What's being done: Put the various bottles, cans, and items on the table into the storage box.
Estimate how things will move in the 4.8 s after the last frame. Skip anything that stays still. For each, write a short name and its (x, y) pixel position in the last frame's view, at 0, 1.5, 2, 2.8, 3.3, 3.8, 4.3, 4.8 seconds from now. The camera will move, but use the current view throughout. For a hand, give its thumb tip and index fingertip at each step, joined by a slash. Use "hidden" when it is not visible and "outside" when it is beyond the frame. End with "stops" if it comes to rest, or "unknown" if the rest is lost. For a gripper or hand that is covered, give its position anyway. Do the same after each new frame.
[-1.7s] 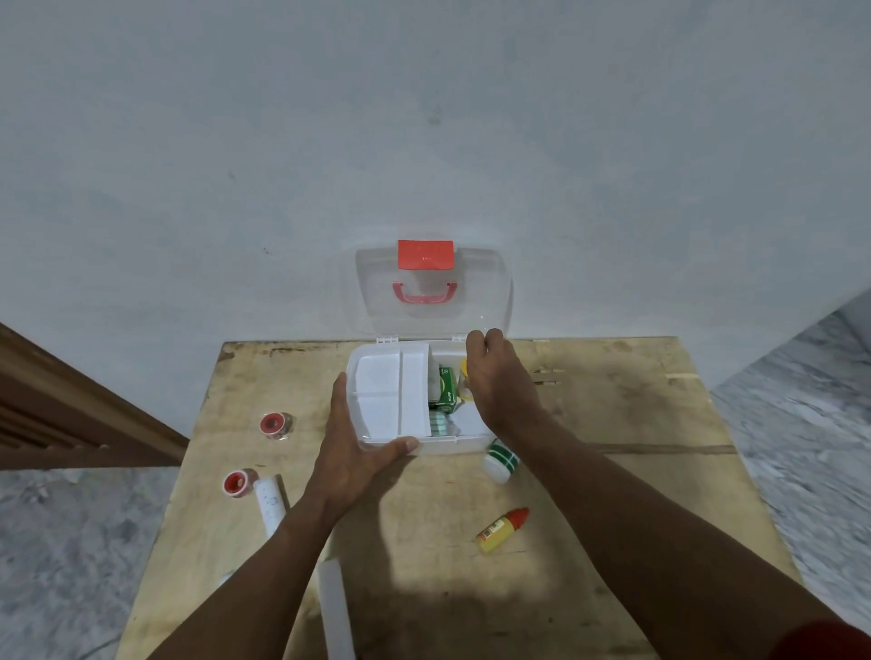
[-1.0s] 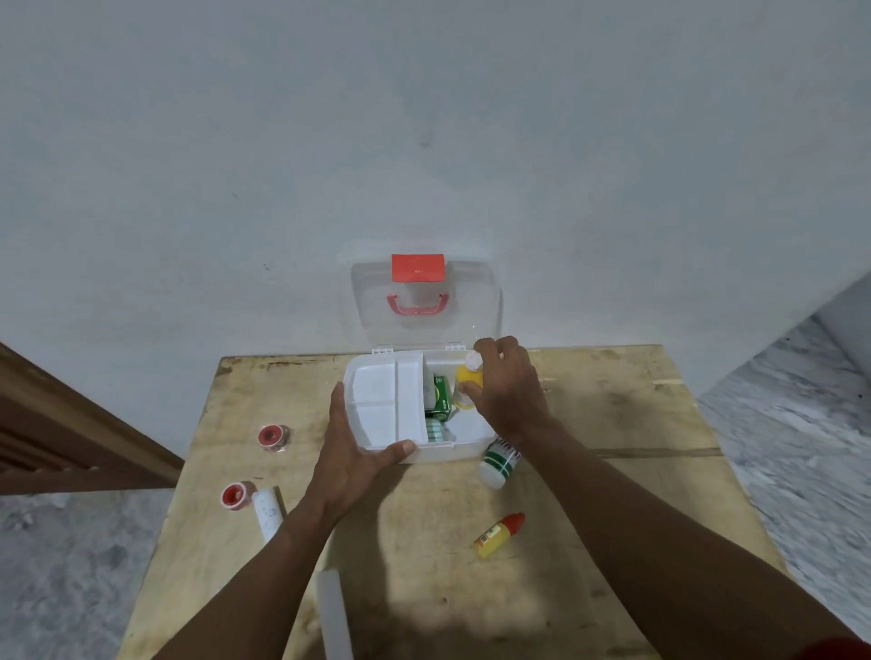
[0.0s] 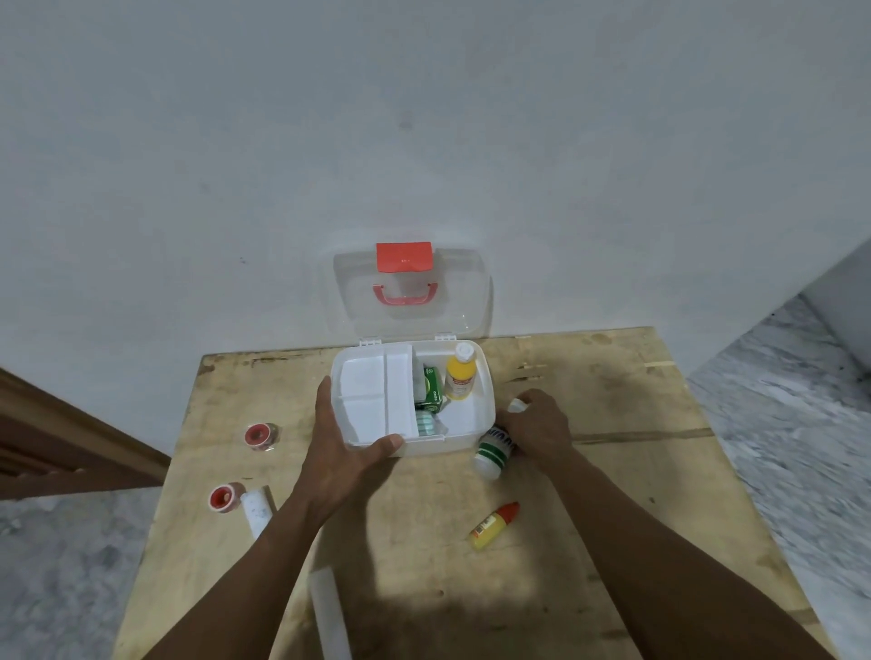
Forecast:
white bottle with green label: (495, 448) (464, 399) stops
small yellow bottle with red cap: (493, 525) (493, 525) (493, 525) (493, 525) (493, 525) (507, 441) (478, 406) (471, 413)
right hand: (493, 412)/(512, 402) (464, 373)/(463, 356) (473, 386)/(469, 376) (470, 396)/(474, 371) (485, 501)/(520, 487) (498, 437)/(518, 413) (474, 413)/(478, 399) (473, 409)/(472, 406)

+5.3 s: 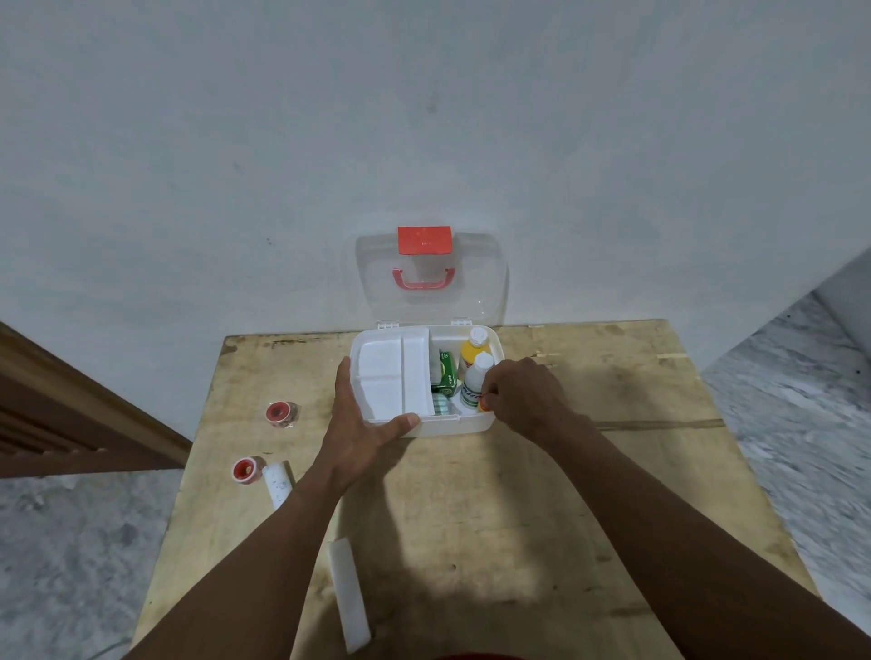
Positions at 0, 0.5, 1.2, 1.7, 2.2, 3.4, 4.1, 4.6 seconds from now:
long white gauze rolls: (348, 595) (348, 595) (348, 595) (348, 595) (348, 595) (331, 571) (428, 333) (447, 357)
left hand: (418, 416)/(370, 356) (415, 412)/(368, 353) (415, 409)/(370, 349) (417, 412)/(376, 353) (359, 490)/(324, 468) (345, 567)/(340, 573) (455, 328)/(422, 317) (485, 365)/(451, 342)
right hand: (494, 398)/(490, 394) (469, 428)/(503, 343) (453, 423)/(476, 324) (457, 418)/(464, 330) (456, 421)/(467, 339) (452, 426)/(464, 342) (453, 417)/(463, 332) (451, 420)/(474, 334)

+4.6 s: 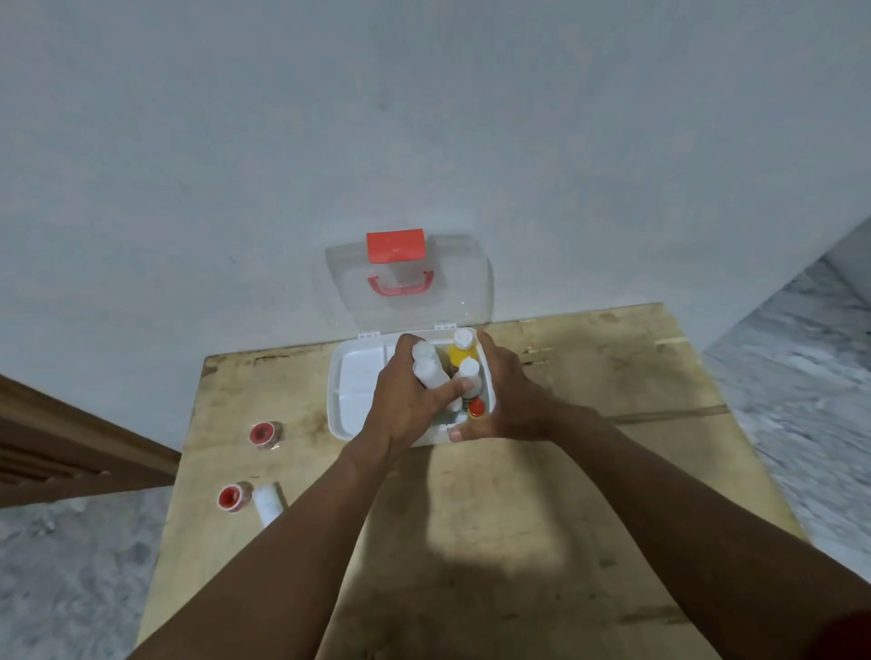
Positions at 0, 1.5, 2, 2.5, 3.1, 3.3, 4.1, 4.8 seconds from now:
long white gauze rolls: (431, 370) (467, 409) (466, 406) (459, 404) stops
white wrapped bandage roll with print: (268, 504) (268, 504) (268, 504) (268, 504) (275, 503) (283, 460) (394, 371) (400, 369)
left hand: (471, 377)/(435, 354) (457, 385)/(452, 391) (449, 370)/(444, 392) (341, 446)/(332, 429) (266, 504)/(252, 498) (291, 470)/(265, 448) (408, 381)/(389, 356) (400, 387)/(393, 363)

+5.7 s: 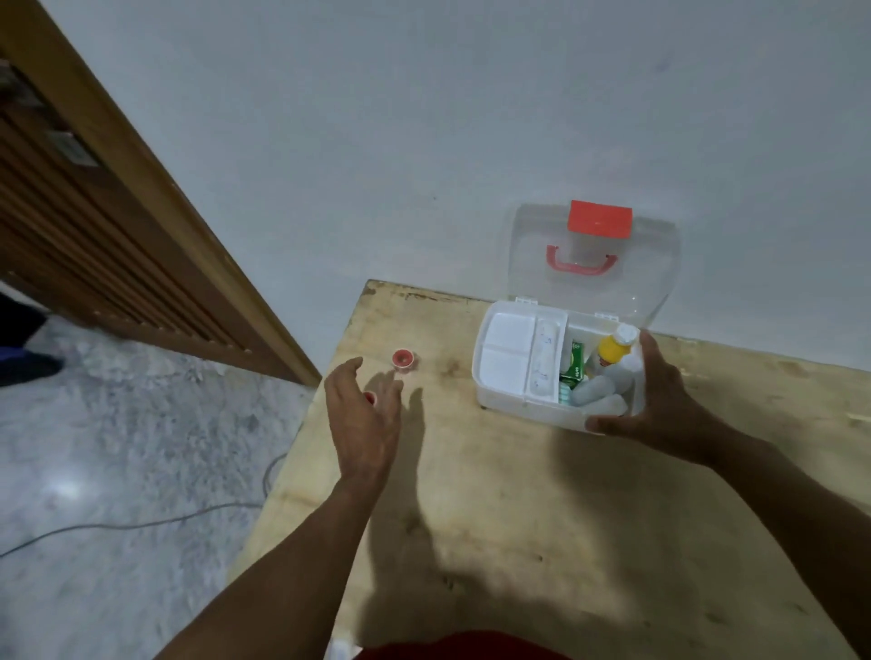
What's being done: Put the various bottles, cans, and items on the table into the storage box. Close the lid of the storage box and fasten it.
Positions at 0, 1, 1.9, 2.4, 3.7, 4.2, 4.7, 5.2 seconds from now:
red and white tape roll: (370, 399) hidden hidden hidden (501, 358) stops
red and white tape roll: (404, 359) (410, 351) (512, 317) (509, 318) stops
left hand: (398, 379)/(361, 357) (431, 350)/(414, 348) (528, 335)/(516, 311) (538, 339)/(509, 288) (542, 220)/(521, 207) (522, 306)/(500, 270) (512, 350)/(483, 308) (511, 348)/(483, 308)
right hand: (580, 425)/(622, 325) (580, 406)/(607, 334) (584, 419)/(635, 319) (583, 420)/(636, 321) (577, 417)/(627, 324) (610, 384)/(699, 294) (617, 349)/(696, 324) (582, 380)/(649, 319)

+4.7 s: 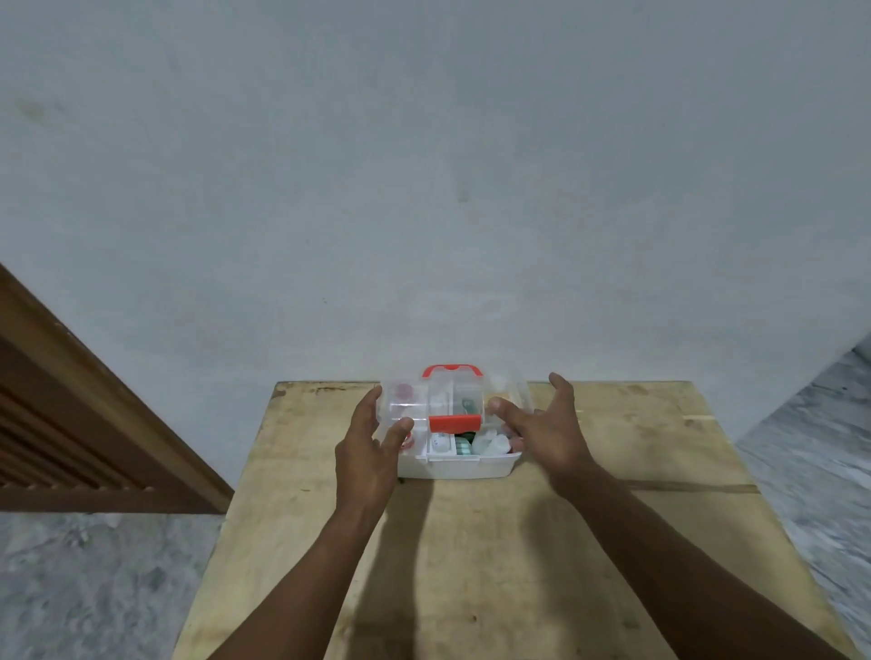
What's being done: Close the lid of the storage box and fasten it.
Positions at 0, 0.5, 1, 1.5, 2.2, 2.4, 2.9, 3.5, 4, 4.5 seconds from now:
plastic storage box with clear lid and red handle: (453, 425) (451, 423) (451, 423) (450, 424) (450, 418) (451, 418) (450, 419) (451, 419) (453, 390) (453, 391)
left hand: (407, 418)/(378, 387) (406, 417)/(378, 388) (407, 443)/(387, 414) (414, 434)/(386, 404) (416, 454)/(392, 409) (417, 454)/(390, 412) (417, 452)/(393, 408) (428, 451)/(397, 392) (431, 415)/(403, 371) (434, 415)/(405, 374)
right hand: (489, 400)/(545, 368) (468, 431)/(510, 371) (462, 451)/(499, 409) (470, 466)/(515, 403) (453, 461)/(501, 398) (453, 464)/(501, 400) (458, 462)/(501, 400) (470, 456)/(496, 397) (477, 420)/(503, 365) (475, 425)/(503, 363)

